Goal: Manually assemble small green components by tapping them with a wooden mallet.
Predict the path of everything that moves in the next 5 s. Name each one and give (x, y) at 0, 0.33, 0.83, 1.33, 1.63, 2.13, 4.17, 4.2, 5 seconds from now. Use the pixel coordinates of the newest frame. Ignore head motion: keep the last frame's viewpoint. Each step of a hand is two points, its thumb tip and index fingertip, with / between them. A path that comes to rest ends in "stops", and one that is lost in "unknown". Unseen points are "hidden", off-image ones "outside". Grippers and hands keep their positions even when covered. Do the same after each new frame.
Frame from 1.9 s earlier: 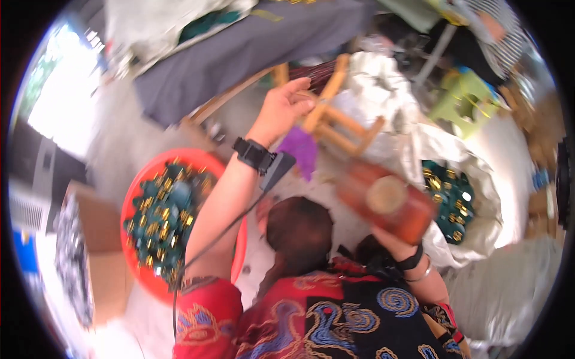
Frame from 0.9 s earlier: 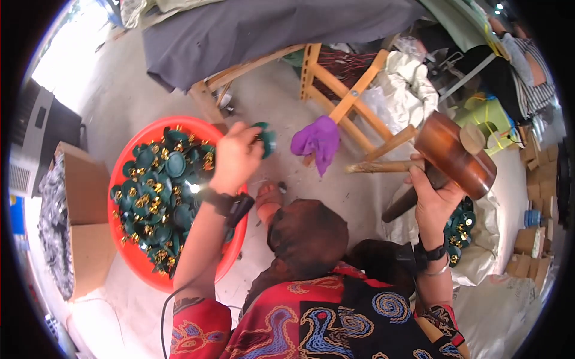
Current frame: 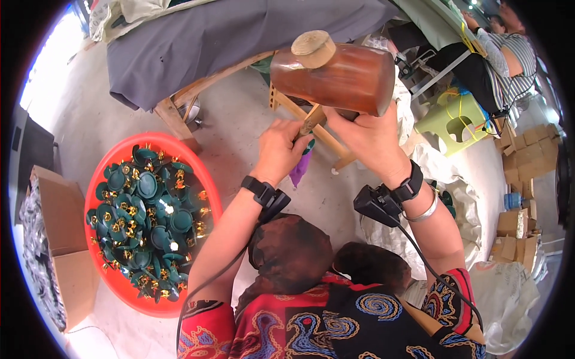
wooden mallet: (332, 78) (326, 84) (377, 72) (352, 83) (387, 221) (410, 203) (331, 81) (329, 80) (331, 75)
wooden dowel punch: (312, 120) (308, 124) (308, 115) (318, 126) (342, 198) (353, 205) (317, 122) stops
green and gold component: (306, 144) (306, 145) (301, 144) (308, 146) (378, 133) hidden hidden hidden hidden
left hand: (308, 139)/(304, 127) (308, 139)/(305, 128) (301, 136)/(298, 130) (304, 139)/(304, 129) (373, 136)/(380, 111) (173, 171)/(172, 164) (311, 140)/(313, 126) (311, 138)/(312, 125) (310, 137)/(308, 128)
right hand: (332, 108)/(328, 94) (324, 112)/(326, 100) (391, 114)/(390, 88) (350, 126)/(351, 103) (369, 230)/(380, 213) (385, 214)/(398, 200) (340, 120)/(336, 100) (339, 119)/(336, 100) (340, 117)/(342, 100)

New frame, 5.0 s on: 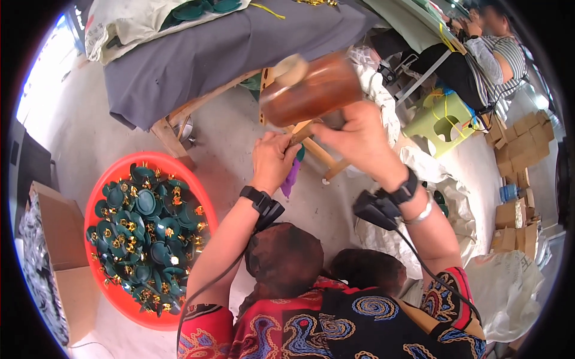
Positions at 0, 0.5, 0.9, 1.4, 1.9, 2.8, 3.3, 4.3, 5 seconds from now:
wooden mallet: (311, 90) (369, 199) (362, 214) (360, 205) (351, 201) (356, 199) (353, 198) (352, 194) (352, 190)
green and gold component: (297, 153) (321, 131) hidden hidden hidden hidden hidden hidden hidden
left hand: (298, 148)/(295, 141) (328, 130)/(330, 112) (270, 147)/(271, 136) (188, 235)/(184, 237) (194, 241)/(192, 241) (198, 242)/(193, 240) (198, 242)/(193, 239) (198, 241)/(196, 242) (201, 243)/(199, 243)
right hand: (321, 128)/(322, 112) (362, 214)/(375, 187) (355, 229)/(363, 210) (347, 221)/(352, 204) (339, 218)/(341, 198) (346, 213)/(351, 193) (343, 214)/(347, 196) stops

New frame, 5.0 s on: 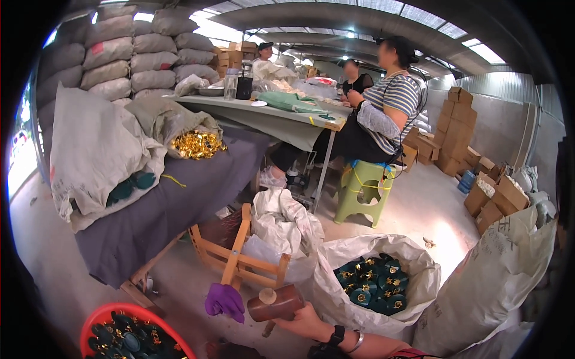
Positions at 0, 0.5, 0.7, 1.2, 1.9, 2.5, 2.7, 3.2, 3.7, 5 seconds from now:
wooden mallet: (276, 303) (276, 299) (274, 299) (274, 300) (272, 304) (299, 269) (286, 244) (218, 249) (229, 208) (275, 330)
wooden dowel punch: hidden hidden hidden hidden hidden (265, 302) (249, 284) (210, 280) (222, 267) hidden
green and gold component: hidden hidden hidden hidden hidden (210, 294) (221, 289) (222, 288) (227, 290) (305, 250)
left hand: outside outside outside outside outside (208, 298)/(200, 287) (223, 293)/(215, 283) (225, 291)/(217, 280) (225, 286)/(220, 278) (287, 245)/(284, 225)
right hand: (274, 320)/(273, 306) (276, 315)/(280, 311) (274, 314)/(282, 311) (274, 318)/(289, 318) (273, 321)/(282, 319) (281, 292)/(284, 282) (266, 272)/(270, 258) (217, 268)/(215, 259) (223, 232)/(233, 218) (273, 336)/(269, 325)

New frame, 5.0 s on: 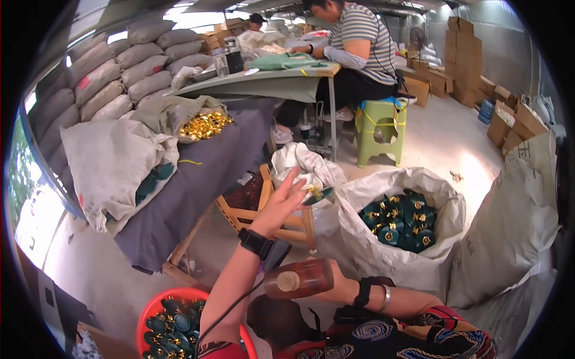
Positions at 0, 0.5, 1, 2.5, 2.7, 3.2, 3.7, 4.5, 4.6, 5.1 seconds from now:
wooden mallet: (298, 279) (293, 275) (308, 235) (231, 191) (231, 127) (222, 195) (320, 256) (317, 246) (316, 248) (314, 231)
wooden dowel punch: hidden hidden (291, 278) (247, 227) (246, 227) (244, 228) (280, 274) (292, 283) (291, 284) (287, 271)
green and gold component: hidden hidden hidden (254, 250) (253, 251) (256, 249) (272, 227) hidden hidden hidden
green and gold component: hidden hidden hidden hidden hidden hidden hidden (223, 321) (224, 318) (208, 289)
left hand: (297, 193)/(293, 175) (210, 325)/(204, 323) (214, 333)/(212, 341) (252, 244)/(247, 241) (251, 246)/(247, 242) (253, 245)/(249, 241) (272, 229)/(269, 214) (224, 328)/(217, 319) (228, 323)/(223, 317) (211, 291)/(204, 286)
right hand: (298, 286)/(291, 275) (305, 280)/(296, 268) (303, 263)/(301, 247) (241, 213)/(243, 203) (231, 162)/(244, 151) (238, 218)/(235, 203) (308, 274)/(306, 246) (310, 271)/(307, 258) (310, 271)/(307, 258) (304, 260)/(304, 247)

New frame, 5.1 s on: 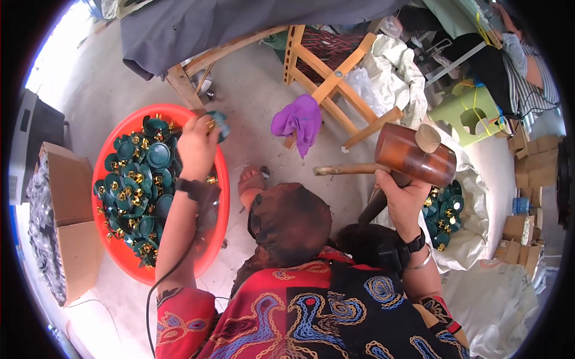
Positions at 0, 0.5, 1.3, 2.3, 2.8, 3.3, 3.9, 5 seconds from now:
wooden mallet: (416, 155) (404, 51) (419, 15) (379, 196) (406, 186) (383, 172) (396, 157) (363, 22)
wooden dowel punch: (347, 169) (342, 81) (334, 79) (347, 142) (352, 179) (339, 174) (351, 163) (324, 80)
green and gold component: (216, 126) (314, 107) (320, 108) (396, 104) hidden hidden hidden hidden
green and gold component: hidden hidden hidden hidden hidden hidden (214, 124) (312, 110)
left hand: (219, 130)/(213, 120) (311, 109)/(314, 91) (312, 102)/(312, 92) (392, 96)/(394, 73) (201, 127)/(198, 120) (185, 156)/(181, 147) (216, 124)/(209, 113) (314, 103)/(309, 91)
right hand: (378, 173)/(390, 159) (370, 80)/(382, 53) (422, 53)/(433, 47) (369, 204)/(381, 187) (382, 196)/(397, 175) (362, 184)/(371, 165) (373, 169)/(392, 149) (366, 56)/(372, 39)

